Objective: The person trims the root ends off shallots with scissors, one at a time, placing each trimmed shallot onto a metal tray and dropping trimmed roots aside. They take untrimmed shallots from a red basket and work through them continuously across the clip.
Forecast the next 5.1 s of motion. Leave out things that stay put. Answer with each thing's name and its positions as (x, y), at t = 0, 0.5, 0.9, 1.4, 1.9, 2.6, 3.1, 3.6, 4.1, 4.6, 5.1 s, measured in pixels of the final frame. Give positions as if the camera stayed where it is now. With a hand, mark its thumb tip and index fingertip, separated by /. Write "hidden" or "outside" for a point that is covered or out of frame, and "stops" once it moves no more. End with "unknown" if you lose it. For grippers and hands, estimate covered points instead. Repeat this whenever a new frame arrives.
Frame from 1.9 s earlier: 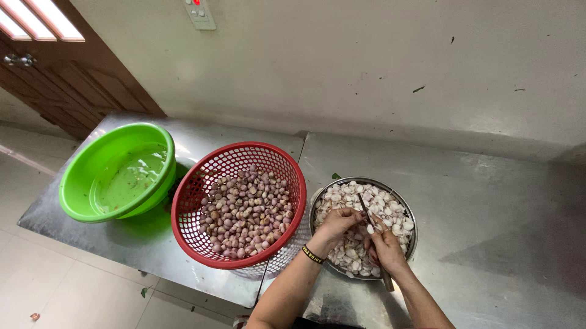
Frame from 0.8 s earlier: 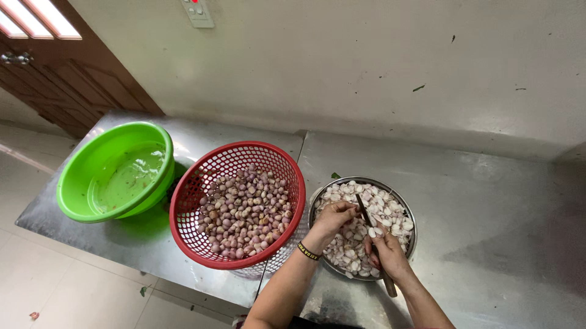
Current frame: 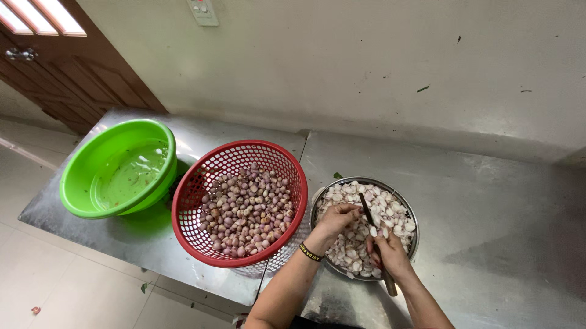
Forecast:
wooden-handled knife: (376, 243) (373, 241) (379, 245) (381, 242) (382, 244) (373, 245) (376, 255) (374, 253) (374, 256) (372, 247) (372, 252)
small purple shallot: hidden hidden hidden hidden hidden (338, 203) (361, 222) (360, 220) (359, 219) (361, 221) (356, 216)
left hand: (364, 209)/(367, 209) (367, 212)/(368, 216) (367, 211)/(368, 213) (373, 214)/(373, 209) (286, 188)/(279, 181) (339, 199)/(344, 199) (360, 223)/(364, 220) (361, 220)/(365, 217) (361, 217)/(365, 216) (362, 222)/(366, 222) (360, 216)/(357, 209)
right hand: (376, 228)/(368, 241) (374, 229)/(376, 214) (379, 231)/(372, 247) (385, 229)/(378, 230) (376, 227)/(367, 228) (370, 236)/(369, 217) (371, 248)/(372, 225) (370, 245)/(371, 224) (369, 246)/(371, 226) (367, 233)/(367, 217) (366, 240)/(367, 221)

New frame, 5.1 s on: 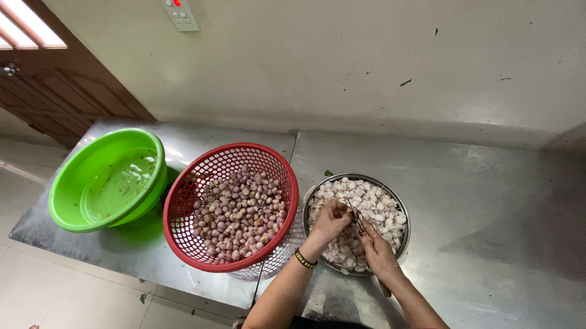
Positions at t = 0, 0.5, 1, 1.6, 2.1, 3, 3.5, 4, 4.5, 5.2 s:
right hand: (361, 234)/(361, 215) (363, 229)/(363, 213) (363, 227)/(364, 210) (359, 222)/(360, 205) (359, 227)/(360, 210) (358, 228)/(360, 217) (364, 217)/(358, 221) (369, 229)/(362, 211) (360, 232)/(361, 212) (364, 233)/(361, 213)

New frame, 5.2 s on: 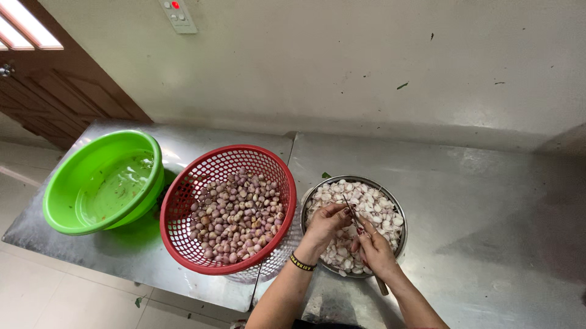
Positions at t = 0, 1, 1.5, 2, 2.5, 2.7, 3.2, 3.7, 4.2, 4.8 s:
wooden-handled knife: (365, 244) (364, 238) (366, 241) (365, 239) (377, 238) (377, 235) (382, 231) (377, 238) (370, 238) (363, 250)
small purple shallot: (348, 211) (351, 216) (347, 211) (350, 215) (358, 205) (361, 205) (365, 215) hidden hidden hidden
small purple shallot: hidden hidden hidden hidden hidden hidden hidden hidden (281, 186) (343, 214)
left hand: (348, 209)/(351, 202) (351, 208)/(356, 210) (350, 204)/(354, 207) (355, 212)/(355, 219) (360, 200)/(358, 206) (365, 200)/(363, 208) (369, 216)/(362, 205) (253, 191)/(249, 188) (285, 185)/(279, 174) (346, 214)/(349, 210)
right hand: (361, 235)/(358, 215) (362, 228)/(364, 209) (369, 226)/(359, 230) (364, 225)/(359, 216) (377, 222)/(368, 233) (377, 221)/(369, 215) (380, 211)/(368, 224) (371, 221)/(368, 227) (365, 224)/(359, 227) (357, 242)/(358, 220)

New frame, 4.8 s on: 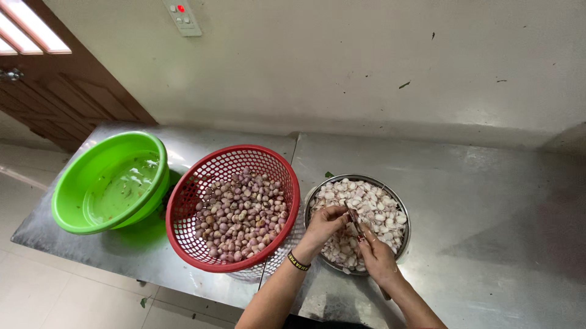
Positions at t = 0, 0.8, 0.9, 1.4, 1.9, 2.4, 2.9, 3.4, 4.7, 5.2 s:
right hand: (361, 242)/(361, 221) (364, 232)/(363, 213) (364, 233)/(363, 214) (363, 228)/(360, 218) (363, 231)/(361, 211) (371, 233)/(365, 216) (368, 237)/(363, 220) (366, 229)/(363, 213) (369, 231)/(363, 215) (370, 225)/(362, 235)

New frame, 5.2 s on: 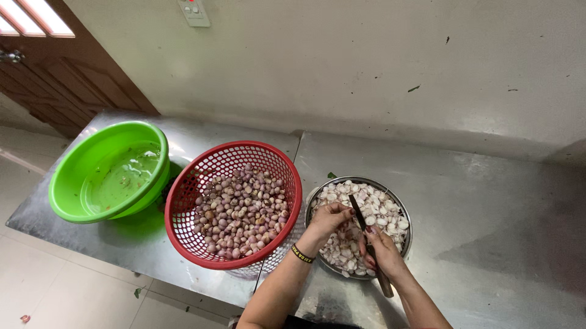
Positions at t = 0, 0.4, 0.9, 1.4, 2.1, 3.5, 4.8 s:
left hand: (354, 209)/(354, 212) (359, 211)/(358, 216) (358, 206)/(357, 210) (361, 213)/(361, 219) (362, 211)/(360, 219) (280, 174)/(275, 169) (285, 175)/(279, 171)
right hand: (369, 228)/(361, 237) (368, 229)/(362, 214) (374, 231)/(363, 217) (368, 227)/(362, 213) (367, 228)/(360, 216) (373, 227)/(372, 213) (364, 235)/(359, 222)

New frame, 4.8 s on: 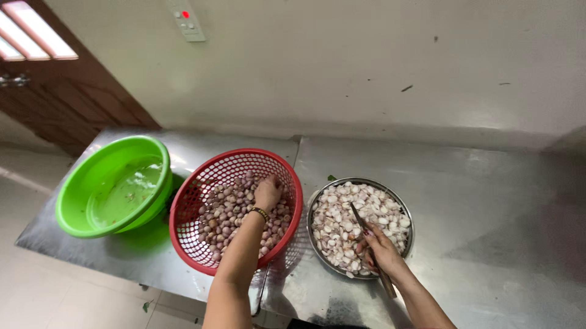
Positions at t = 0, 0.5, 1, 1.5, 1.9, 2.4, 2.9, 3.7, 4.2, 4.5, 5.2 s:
small purple shallot: hidden hidden (346, 212) (349, 219) (350, 222) (347, 220) (349, 221) (359, 214) stops
left hand: (286, 180)/(280, 176) (284, 186)/(282, 185) (349, 209)/(349, 209) (349, 216)/(355, 214) (350, 219)/(355, 220) (350, 216)/(353, 218) (349, 222)/(354, 217) (358, 215)/(361, 211) (358, 216)/(361, 215) (360, 211)/(362, 207) (362, 214)/(363, 214)
right hand: (368, 235)/(363, 222) (369, 239)/(366, 222) (371, 240)/(360, 223) (362, 249)/(361, 229) (362, 244)/(364, 223) (362, 243)/(361, 223) (363, 246)/(363, 223) (374, 245)/(372, 223) (369, 235)/(368, 215) (374, 237)/(372, 217) (369, 235)/(368, 214)

